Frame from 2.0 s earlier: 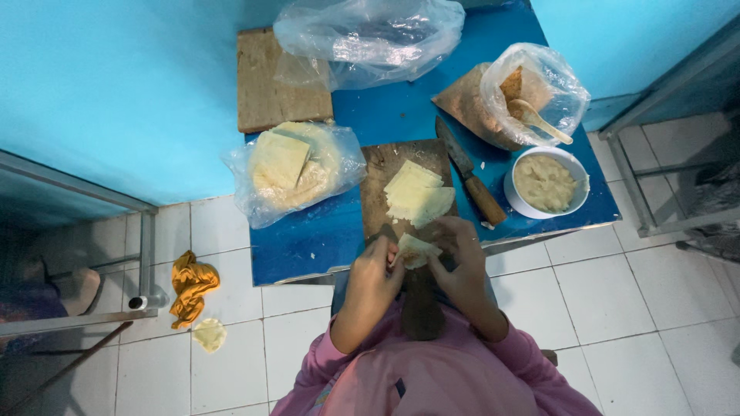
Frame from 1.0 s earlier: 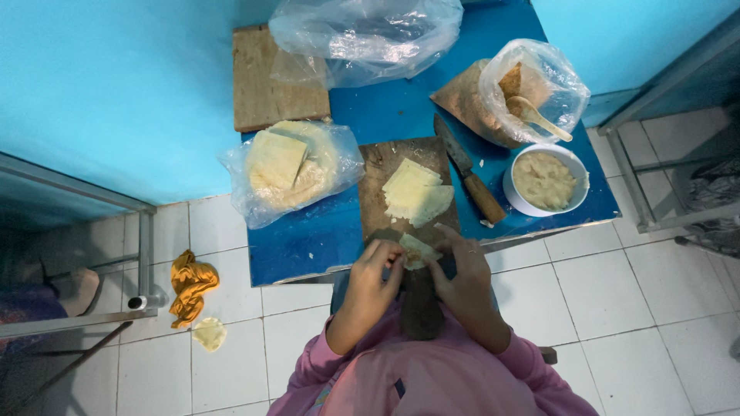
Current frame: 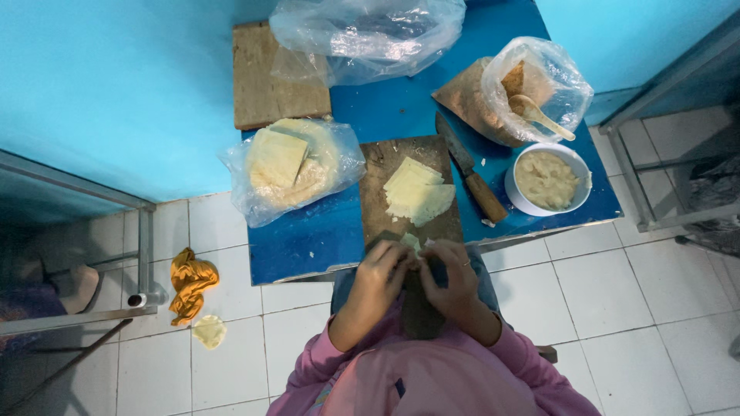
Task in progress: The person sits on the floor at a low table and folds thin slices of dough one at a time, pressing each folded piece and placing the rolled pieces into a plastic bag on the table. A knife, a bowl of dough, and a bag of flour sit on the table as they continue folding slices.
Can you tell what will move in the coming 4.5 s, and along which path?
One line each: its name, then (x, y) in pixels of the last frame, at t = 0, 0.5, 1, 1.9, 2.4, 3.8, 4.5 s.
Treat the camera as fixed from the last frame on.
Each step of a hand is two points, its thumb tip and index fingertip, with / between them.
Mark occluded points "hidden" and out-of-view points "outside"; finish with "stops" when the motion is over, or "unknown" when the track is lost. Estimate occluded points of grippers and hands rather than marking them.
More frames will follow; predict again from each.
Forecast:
thin dough wrapper: (412, 245) (410, 245) (410, 244) (411, 246) (410, 241) (401, 232) (393, 221)
left hand: (406, 263)/(408, 251) (405, 271)/(411, 255) (404, 272)/(411, 258) (408, 269)/(412, 259) (404, 257)/(407, 249) (402, 251)/(402, 242) (396, 237)/(383, 206)
right hand: (422, 261)/(430, 246) (422, 273)/(424, 247) (425, 271)/(420, 252) (424, 266)/(423, 251) (420, 253)/(416, 230) (414, 249)/(403, 231) (411, 244)/(398, 225)

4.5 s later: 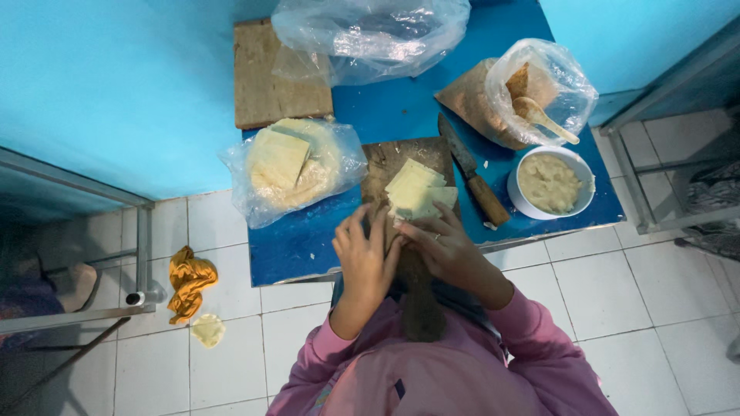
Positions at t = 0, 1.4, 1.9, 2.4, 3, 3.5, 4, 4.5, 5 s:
large clear plastic bag: (371, 37) (371, 37) (371, 37) (349, 30) (367, 59) (359, 63) (372, 65) stops
cream plastic spoon: (545, 120) hidden hidden hidden hidden hidden hidden hidden (536, 103)
thin dough wrapper: (394, 223) hidden hidden hidden hidden hidden (389, 81) stops
left hand: (398, 239)/(385, 208) (411, 213)/(402, 194) (415, 218)/(404, 196) (416, 218)/(404, 198) (376, 100)/(377, 86) (368, 102)/(362, 81) (410, 140)/(414, 127) (423, 91)/(418, 77) (425, 215)/(406, 200)
right hand: (412, 246)/(400, 227) outside (536, 99)/(548, 83) (399, 66)/outside (425, 150)/(385, 103) (443, 44)/outside (457, 61)/outside (547, 138)/(556, 106) (544, 103)/(551, 73)

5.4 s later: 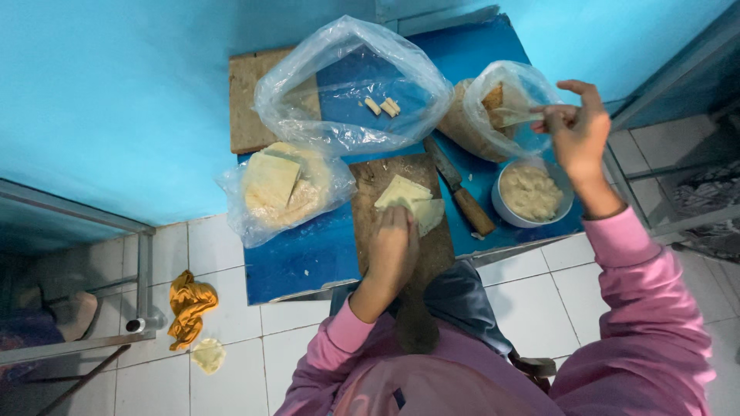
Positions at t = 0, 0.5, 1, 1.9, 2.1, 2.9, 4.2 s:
cream plastic spoon: (518, 116) (510, 171) (427, 254) (429, 263) (429, 263) (520, 137) (520, 137)
thin dough wrapper: (423, 215) (414, 259) (412, 267) (413, 263) (412, 264) (411, 264) (408, 256)
left hand: (415, 223)/(407, 219) (400, 256)/(401, 230) (390, 269)/(382, 227) (391, 268)/(379, 232) (391, 269)/(379, 232) (396, 274)/(384, 243) (405, 277)/(402, 258)
right hand: (552, 108)/(561, 86) (554, 171)/(564, 144) (460, 251)/(465, 227) (464, 272)/(469, 264) (468, 271)/(475, 259) (433, 264)/(440, 227) (417, 272)/(423, 258)

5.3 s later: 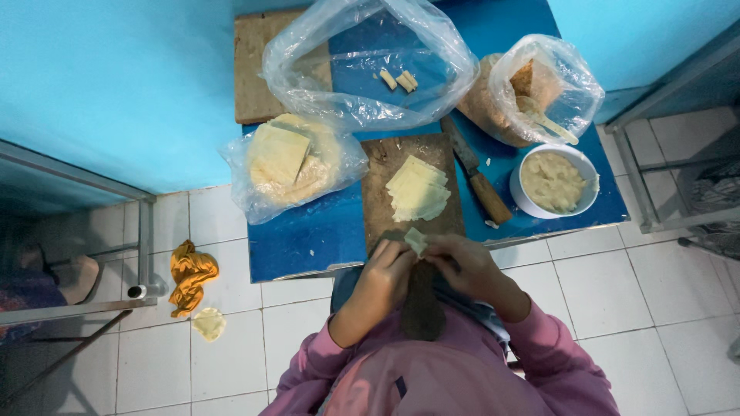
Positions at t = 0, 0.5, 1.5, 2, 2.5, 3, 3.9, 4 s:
thin dough wrapper: (416, 242) (414, 236) (412, 232) (411, 229) (404, 222) (424, 233) (429, 102) (403, 68)
left hand: (409, 266)/(415, 254) (410, 252)/(411, 243) (410, 248)/(409, 238) (407, 244)/(408, 236) (404, 229)/(398, 213) (419, 241)/(421, 222) (402, 216)/(394, 196) (406, 217)/(394, 197)
right hand: (429, 260)/(428, 246) (426, 254)/(420, 233) (423, 245)/(420, 214) (423, 242)/(418, 215) (421, 238)/(416, 219) (437, 234)/(439, 197) (442, 130)/(442, 80) (451, 113)/(460, 63)

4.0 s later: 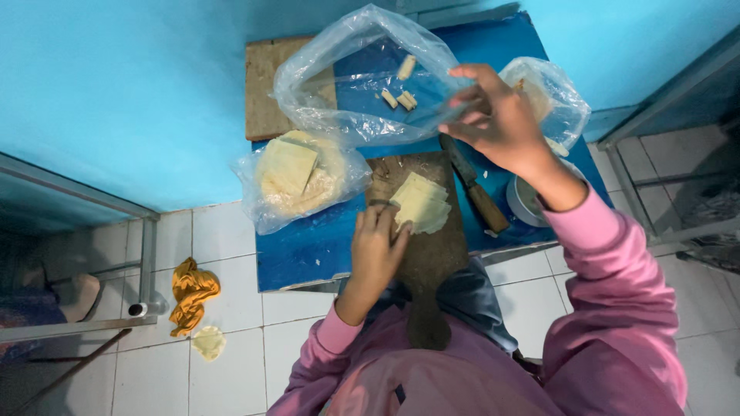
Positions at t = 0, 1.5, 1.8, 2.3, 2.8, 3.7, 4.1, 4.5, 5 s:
cream plastic spoon: (553, 144) (571, 123) (485, 208) (442, 238) (441, 239) (464, 226) (539, 134) stops
left hand: (408, 228)/(396, 208) (411, 260)/(405, 249) (411, 261)/(405, 247) (407, 251)/(403, 242) (407, 250)/(405, 242) (409, 257)/(404, 239) (411, 253)/(401, 232) (415, 254)/(409, 234) (426, 264)/(425, 249)
right hand: (449, 128)/(456, 83) (604, 124)/(614, 112) (525, 206)/(527, 190) (471, 247)/(480, 232) (471, 247)/(479, 237) (500, 225)/(509, 211) (573, 136)/(579, 120) (563, 143)/(583, 114) (448, 250)/(451, 219)

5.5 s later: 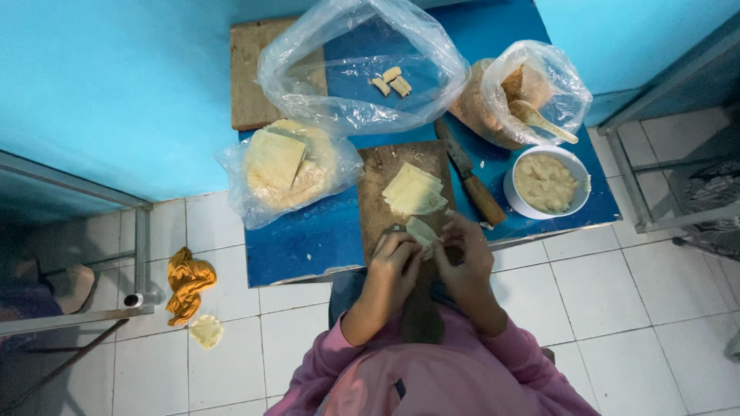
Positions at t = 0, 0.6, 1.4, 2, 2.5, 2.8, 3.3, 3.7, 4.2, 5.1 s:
thin dough wrapper: (422, 235) (417, 230) (416, 233) (415, 231) (412, 224) (413, 228) (414, 224) (410, 221) (405, 210) (408, 226)
left hand: (419, 254)/(418, 247) (417, 258)/(414, 251) (420, 266)/(417, 254) (416, 261)/(417, 250) (409, 246)/(410, 239) (411, 246)/(413, 240) (408, 236)/(411, 229) (407, 232)/(408, 225) (405, 223)/(402, 217) (419, 229)/(402, 198)
right hand: (435, 241)/(449, 213) (427, 252)/(433, 239) (439, 269)/(420, 251) (427, 251)/(426, 237) (424, 239)/(413, 210) (425, 250)/(416, 223) (424, 232)/(413, 213) (422, 242)/(414, 221) (422, 226)/(413, 206) (424, 230)/(417, 192)

